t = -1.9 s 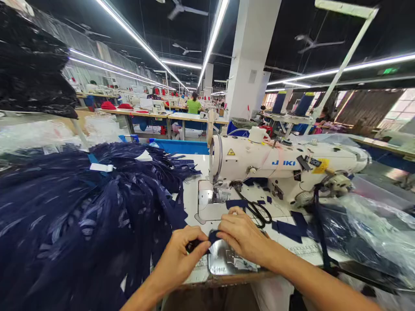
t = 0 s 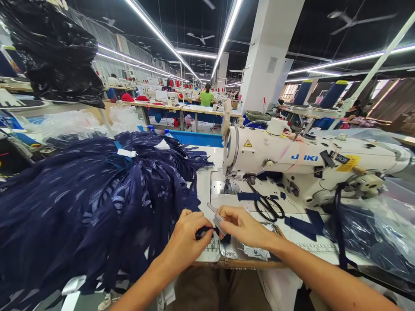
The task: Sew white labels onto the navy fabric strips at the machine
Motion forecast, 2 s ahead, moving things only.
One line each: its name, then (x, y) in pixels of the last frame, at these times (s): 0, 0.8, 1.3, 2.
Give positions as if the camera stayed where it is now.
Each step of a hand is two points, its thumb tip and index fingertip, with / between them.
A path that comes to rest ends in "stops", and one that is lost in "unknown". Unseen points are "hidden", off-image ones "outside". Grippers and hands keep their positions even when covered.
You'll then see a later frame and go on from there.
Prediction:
long navy fabric strip: (203, 232) (210, 226) stops
small navy fabric tab: (217, 230) (218, 204) (293, 218) (311, 212)
right hand: (219, 224)/(227, 227) (231, 222)/(230, 230) (301, 216)/(298, 222) (245, 189)/(246, 187)

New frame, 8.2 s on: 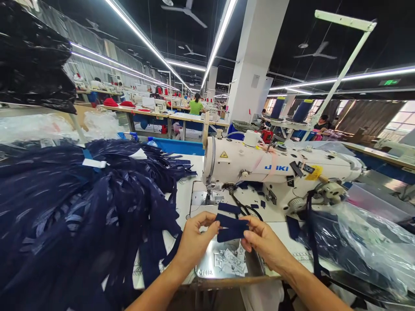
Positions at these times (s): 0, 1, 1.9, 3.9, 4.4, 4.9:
bunch of navy fabric tabs: (231, 228) (230, 220) (232, 229) hidden (268, 197) (272, 214)
left hand: (219, 223)/(221, 226) (207, 208)/(203, 208) (235, 223)/(231, 222) unknown
right hand: (244, 231)/(237, 225) (244, 223)/(242, 208) (239, 224)/(239, 226) (238, 185)/(232, 186) (272, 201)/(268, 198) (277, 220)/(271, 222)

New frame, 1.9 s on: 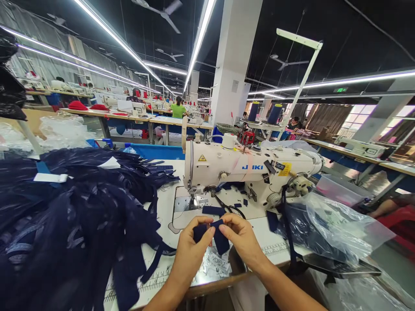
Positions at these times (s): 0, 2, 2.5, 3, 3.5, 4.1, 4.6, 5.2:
bunch of navy fabric tabs: (214, 233) hidden (249, 197) (252, 212) (240, 229) (235, 233) (233, 234) (225, 226)
right hand: (220, 227)/(221, 229) (222, 187)/(217, 189) (252, 201)/(249, 198) (256, 218)/(252, 221) (246, 234)/(239, 225) (244, 235)/(236, 228) (241, 237)/(233, 229) (235, 233)/(226, 223)

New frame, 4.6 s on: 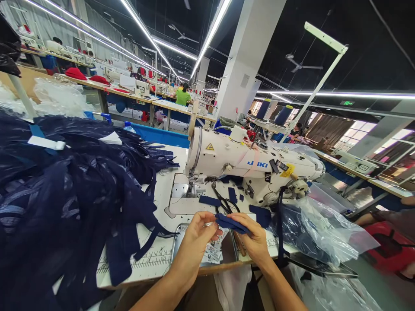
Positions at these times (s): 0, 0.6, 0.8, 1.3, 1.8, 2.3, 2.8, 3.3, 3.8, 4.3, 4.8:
long navy fabric strip: (162, 232) (162, 232) (162, 232) (162, 232) (162, 232) (162, 232) (159, 233) (162, 234) (198, 202) (195, 204) (184, 204)
bunch of navy fabric tabs: (231, 225) (224, 216) (222, 218) (221, 220) (220, 219) (216, 221) (222, 194) (231, 187) stops
left hand: (217, 221)/(215, 218) (220, 227)/(219, 225) (221, 225)/(215, 224) (219, 223)/(214, 221) (211, 224)/(203, 221) (201, 222)/(195, 215) (155, 227)/(160, 225) (148, 227)/(153, 235) (199, 198)/(194, 206) (196, 197)/(193, 203) (192, 202)/(187, 207)
right hand: (237, 228)/(231, 220) (232, 224)/(225, 213) (230, 226)/(223, 214) (233, 230)/(222, 217) (223, 221)/(221, 224) (220, 224)/(221, 227) (231, 197)/(222, 193) (208, 204)/(205, 199) (213, 196)/(205, 197) (211, 193)/(208, 195) (208, 214)/(205, 218)

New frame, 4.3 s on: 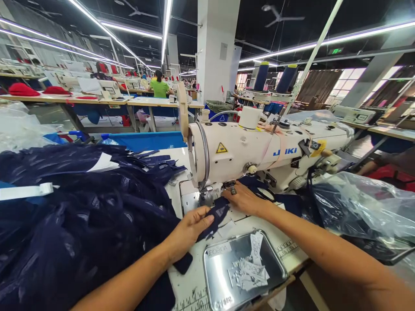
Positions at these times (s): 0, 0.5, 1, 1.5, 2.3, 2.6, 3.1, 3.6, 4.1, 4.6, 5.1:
long navy fabric strip: (215, 218) (209, 228) (216, 234) (203, 242) (207, 245) (204, 254) (211, 265) (211, 278) (212, 304) (200, 264) (198, 260)
white label: hidden hidden (220, 239) (210, 223) (210, 228) (219, 231) (226, 259) (222, 274) (223, 290) (205, 233) (201, 234)
left hand: (219, 218)/(216, 222) (215, 225)/(210, 231) (224, 232)/(220, 235) (219, 227)/(214, 233) (217, 231)/(215, 234) (219, 238)/(217, 244) (219, 263)/(220, 270) (217, 279)/(220, 280) (224, 289)/(222, 291) (208, 237)/(207, 240) (204, 233)/(204, 240)
right hand: (229, 196)/(225, 199) (235, 226)/(232, 230) (229, 229)/(229, 228) (211, 221)/(215, 225) (213, 224)/(213, 225) (214, 224)/(213, 227) (228, 240)/(232, 251) (233, 254)/(227, 259) (237, 215)/(233, 224) (216, 239)/(217, 241) (238, 269)/(255, 280)

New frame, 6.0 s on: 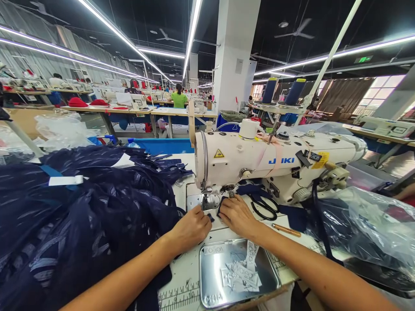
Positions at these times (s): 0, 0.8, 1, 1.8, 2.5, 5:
rectangular navy fabric tab: (221, 206) (214, 214) (213, 214) (214, 214) (215, 207) hidden
left hand: (207, 222)/(206, 225) (209, 222)/(210, 221) (207, 222)/(208, 223) (205, 221)/(203, 226) (202, 229)/(208, 228) (203, 247)/(210, 236)
right hand: (220, 212)/(223, 217) (215, 210)/(217, 217) (216, 210)/(216, 217) (217, 222)/(212, 224) (216, 221)/(207, 222) unknown

